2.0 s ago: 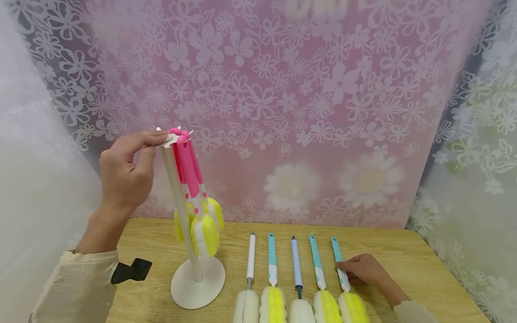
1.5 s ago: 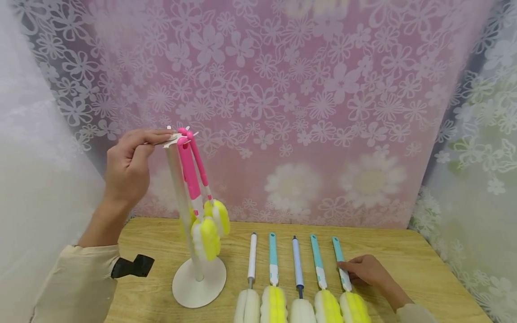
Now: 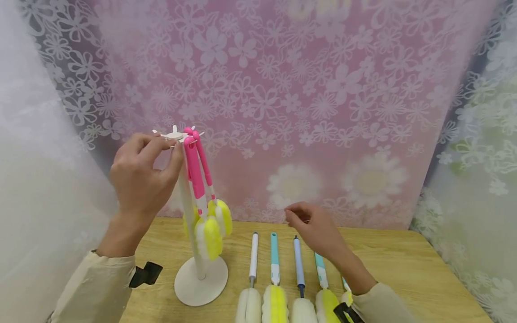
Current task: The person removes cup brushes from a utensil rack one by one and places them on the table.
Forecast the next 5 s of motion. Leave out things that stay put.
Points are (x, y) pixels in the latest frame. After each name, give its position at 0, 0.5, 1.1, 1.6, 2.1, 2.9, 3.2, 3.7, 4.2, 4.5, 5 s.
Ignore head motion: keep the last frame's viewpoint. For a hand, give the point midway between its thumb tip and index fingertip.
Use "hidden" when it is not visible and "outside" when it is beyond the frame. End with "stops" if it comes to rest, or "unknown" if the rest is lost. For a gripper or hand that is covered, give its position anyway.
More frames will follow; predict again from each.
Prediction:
pink-handled yellow sponge brush: (201, 201) (201, 200) (193, 200) (218, 191) (315, 177) (387, 259) (382, 272) (371, 278) (367, 280) stops
left hand: (181, 144) (182, 144) (180, 144) (175, 145) (168, 145) (165, 140) (165, 140) (167, 140) (172, 139) (176, 139) (179, 139)
right hand: (289, 214) (214, 195) (197, 190) (225, 179) (321, 166) (388, 234) (381, 251) (370, 265) (364, 267) (365, 267) (379, 264)

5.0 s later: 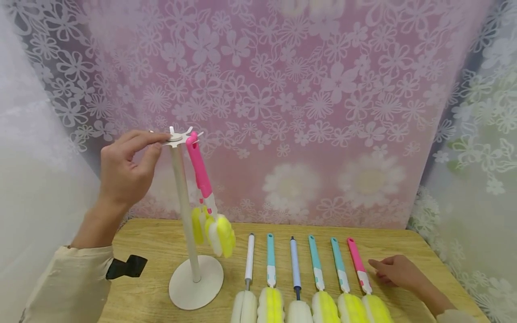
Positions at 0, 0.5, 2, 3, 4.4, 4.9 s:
pink-handled yellow sponge brush: (209, 199) (209, 199) (205, 200) (336, 192) (387, 278) (381, 278)
left hand: (169, 140) (171, 141) (181, 146) (178, 146) stops
right hand: (376, 265) (368, 252) (208, 190) (341, 181) (386, 267) unknown

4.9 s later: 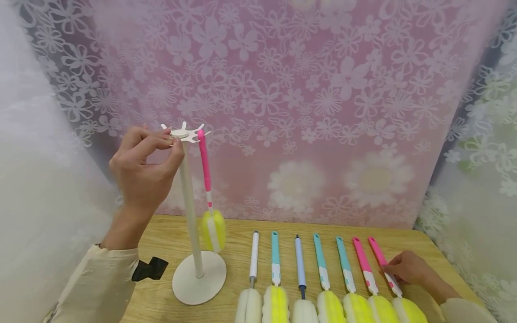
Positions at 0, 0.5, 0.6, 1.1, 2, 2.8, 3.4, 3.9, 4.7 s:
pink-handled yellow sponge brush: (208, 194) (208, 194) (208, 194) (208, 194) (204, 195) (227, 189) (231, 247) (227, 261) hidden

